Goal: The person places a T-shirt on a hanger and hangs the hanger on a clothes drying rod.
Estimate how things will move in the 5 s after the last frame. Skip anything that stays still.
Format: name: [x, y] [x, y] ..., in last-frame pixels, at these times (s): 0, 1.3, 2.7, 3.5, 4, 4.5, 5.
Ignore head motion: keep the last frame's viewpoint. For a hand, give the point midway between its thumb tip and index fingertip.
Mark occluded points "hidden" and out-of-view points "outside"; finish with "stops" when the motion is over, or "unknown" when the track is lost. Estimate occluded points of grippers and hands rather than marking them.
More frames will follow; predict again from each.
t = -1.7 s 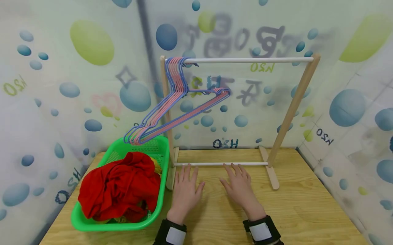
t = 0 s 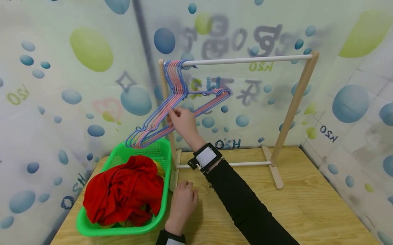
blue wire hanger: [187, 103] [194, 104] [234, 151] [257, 161] [260, 159] [257, 159] [252, 160]
left hand: [199, 189] [199, 185] [198, 183] [189, 178] [155, 183] [118, 183] [115, 192]
right hand: [172, 113] [183, 102] [229, 154] [259, 167] [269, 167] stops

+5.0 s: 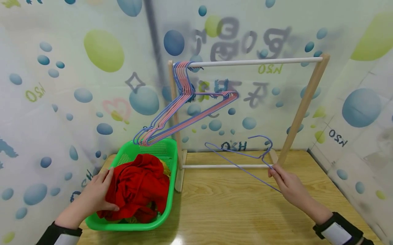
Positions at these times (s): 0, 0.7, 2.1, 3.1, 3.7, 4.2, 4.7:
blue wire hanger: [259, 163] [256, 165] [269, 163] [272, 166] [270, 167] [270, 167] [273, 167]
red T-shirt: [136, 189] [136, 188] [191, 185] [229, 203] stops
left hand: [121, 189] [131, 185] [174, 174] [222, 186] [220, 187] [209, 201] [199, 188]
right hand: [275, 173] [272, 175] [287, 172] [292, 175] [290, 177] [290, 177] [294, 177]

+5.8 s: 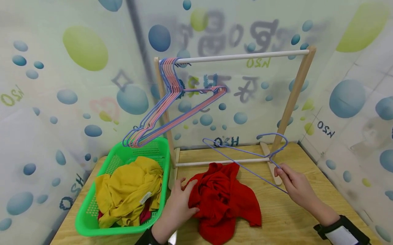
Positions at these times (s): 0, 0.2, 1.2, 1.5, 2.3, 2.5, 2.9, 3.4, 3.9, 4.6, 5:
blue wire hanger: [262, 163] [262, 164] [265, 163] [267, 163] [272, 165] [277, 164] [276, 167] [273, 170] [272, 171] stops
red T-shirt: [222, 201] [222, 201] [216, 197] [214, 199] [210, 194] [207, 192] [209, 198] [207, 199] stops
left hand: [201, 194] [195, 199] [186, 166] [186, 164] [194, 150] [196, 144] [195, 152] [187, 155] [190, 155] stops
right hand: [282, 172] [282, 173] [285, 173] [287, 172] [292, 173] [295, 172] [296, 176] [293, 177] [293, 177] stops

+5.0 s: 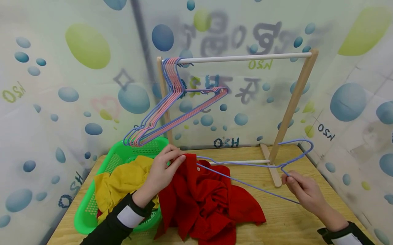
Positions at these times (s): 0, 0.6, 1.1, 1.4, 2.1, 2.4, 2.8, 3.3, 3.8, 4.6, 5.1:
blue wire hanger: [270, 174] [270, 175] [271, 177] [271, 177] [267, 179] [265, 178] [262, 179] [259, 178] [256, 178] [249, 178] [242, 177]
left hand: [191, 157] [194, 159] [197, 164] [196, 163] [199, 167] [200, 166] [203, 169] [205, 170] [207, 174] [210, 175] [210, 175]
right hand: [290, 179] [290, 180] [291, 181] [290, 182] [284, 183] [281, 183] [278, 183] [275, 182] [273, 181] [265, 181] [258, 181]

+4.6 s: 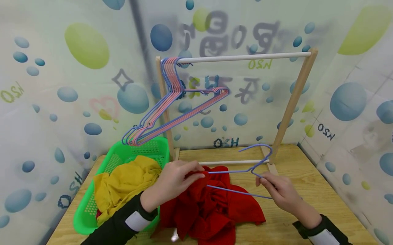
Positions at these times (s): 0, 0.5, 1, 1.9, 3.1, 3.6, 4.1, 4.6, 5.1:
blue wire hanger: [248, 178] [241, 177] [235, 177] [228, 177] [221, 178] [207, 161] [203, 159] [205, 162] [193, 156]
red T-shirt: [206, 204] [205, 204] [206, 204] [206, 204] [208, 206] [206, 201] [207, 199] [211, 200] [211, 194]
left hand: [209, 175] [209, 175] [210, 175] [214, 176] [219, 176] [204, 162] [202, 161] [204, 163] [192, 158]
right hand: [264, 181] [257, 181] [251, 181] [245, 182] [238, 182] unknown

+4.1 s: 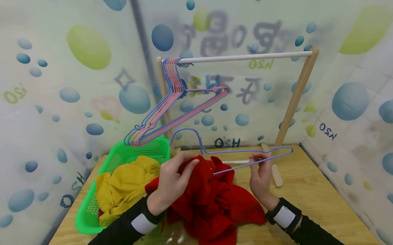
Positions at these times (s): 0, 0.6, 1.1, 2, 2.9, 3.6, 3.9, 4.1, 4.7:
blue wire hanger: [204, 159] [206, 162] [195, 156] [187, 148] [191, 156] [199, 161] [203, 163] [203, 162] [207, 163]
red T-shirt: [208, 199] [212, 199] [213, 194] [225, 185] [229, 190] [227, 193] [226, 194] [226, 195] [223, 196]
left hand: [203, 161] [205, 163] [194, 158] [186, 151] [190, 160] [199, 163] [202, 164] [203, 164] [206, 166]
right hand: [250, 155] [225, 170] unknown

